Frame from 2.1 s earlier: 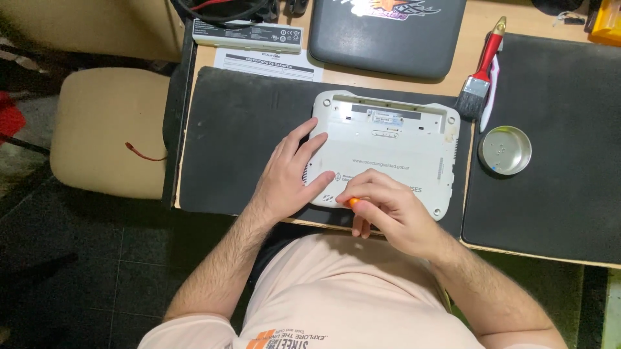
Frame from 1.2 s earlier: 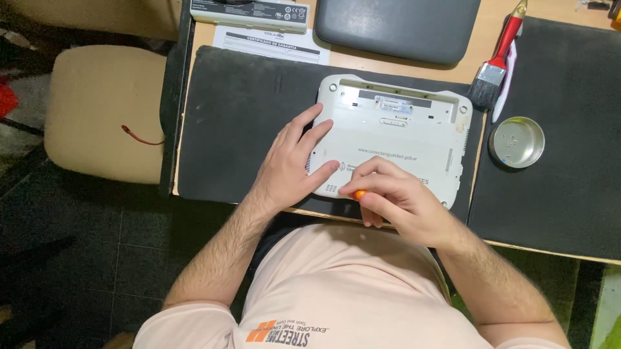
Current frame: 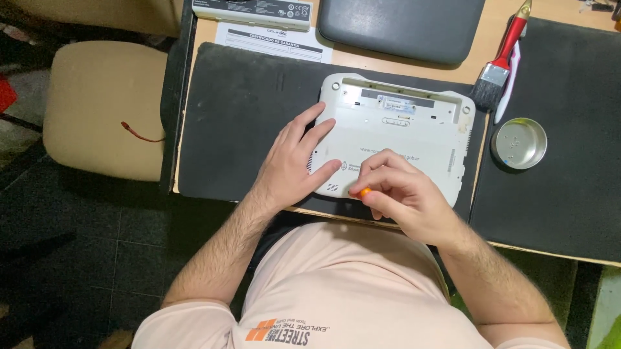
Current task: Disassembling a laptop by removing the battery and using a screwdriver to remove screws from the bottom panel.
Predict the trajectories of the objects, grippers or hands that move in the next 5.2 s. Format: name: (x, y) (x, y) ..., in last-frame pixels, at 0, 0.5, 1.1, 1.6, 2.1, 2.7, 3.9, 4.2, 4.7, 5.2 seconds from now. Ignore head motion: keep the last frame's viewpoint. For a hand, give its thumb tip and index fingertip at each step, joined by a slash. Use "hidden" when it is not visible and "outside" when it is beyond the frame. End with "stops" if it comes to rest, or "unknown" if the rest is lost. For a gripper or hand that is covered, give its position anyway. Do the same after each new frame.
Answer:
red and orange screwdriver: (364, 193) (363, 194) (373, 185) (457, 168) (586, 163) (551, 166) (321, 178) (322, 178) (318, 184) (316, 184)
left hand: (339, 162)/(334, 124) (339, 162)/(333, 124) (338, 163)/(333, 123) (339, 163)/(332, 124) (335, 164)/(330, 122) (310, 159)/(319, 137) (327, 194)/(323, 152) stops
right hand: (363, 195)/(357, 195) (369, 191)/(346, 196) (370, 192)/(363, 169) (476, 169)/(471, 153) (566, 145)/(564, 148) (537, 160)/(524, 148) (320, 182)/(320, 169) (320, 182)/(321, 170) (319, 191)/(319, 181) (315, 185)/(310, 189)

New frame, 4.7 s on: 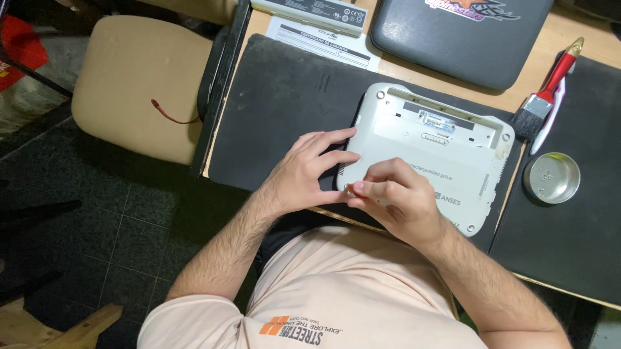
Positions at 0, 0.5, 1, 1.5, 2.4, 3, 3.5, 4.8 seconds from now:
red and orange screwdriver: (354, 188) (353, 188) (353, 187) (355, 179) (358, 184) (358, 177) (362, 181) (609, 210)
right hand: (354, 196)/(356, 186) (352, 189)/(346, 192) (357, 185)/(336, 189) (363, 179)/(336, 163) (347, 191)/(353, 178) (367, 169)/(341, 172) (344, 192)/(355, 172) (569, 190)/(593, 198)

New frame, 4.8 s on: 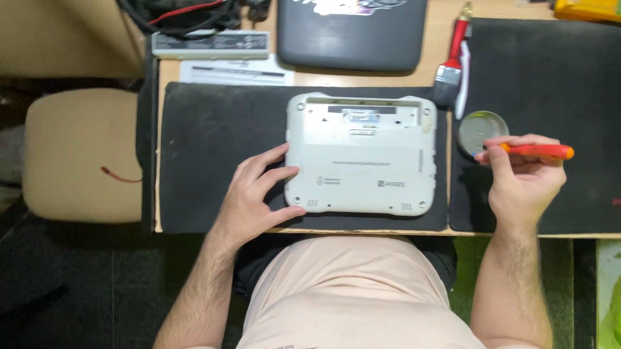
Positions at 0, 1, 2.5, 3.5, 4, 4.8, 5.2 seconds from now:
white laptop: (361, 154) (355, 155) (356, 177) stops
red and orange screwdriver: (530, 150) (483, 154) (354, 137) (347, 146) (388, 132) (432, 142) (432, 142)
left hand: (302, 211)/(295, 170) (321, 193)/(284, 138) (319, 190)/(297, 148) (330, 183)/(309, 144) (329, 185)/(309, 143) (332, 198)/(312, 149) (328, 196)/(312, 149)
right hand: (492, 142)/(513, 143) (463, 155)/(445, 156) (340, 144)/(344, 135) (338, 146)/(340, 141) (371, 136)/(374, 128) (410, 148)/(414, 144) (409, 146)/(415, 144)

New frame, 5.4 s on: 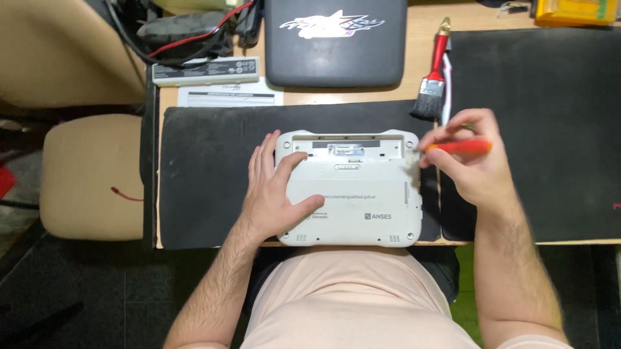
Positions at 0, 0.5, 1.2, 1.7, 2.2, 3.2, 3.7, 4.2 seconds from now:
white laptop: (348, 188) (348, 191) (351, 188) (402, 204) (298, 198) (343, 194) (348, 193) (348, 197)
red and orange screwdriver: (454, 147) (515, 162) stops
left hand: (320, 199)/(307, 158) (317, 193)/(306, 157) (330, 210)/(310, 168) (349, 212)/(335, 156) (248, 203)/(303, 160) (271, 190)/(264, 159) (275, 191)/(272, 159) (297, 264)/(298, 185)
right hand: (428, 151)/(452, 130) (510, 166)/(518, 149) (446, 196)/(440, 160) (517, 209)/(441, 151) (349, 220)/(331, 187) (428, 193)/(431, 155) (417, 197)/(430, 161) (423, 197)/(432, 168)

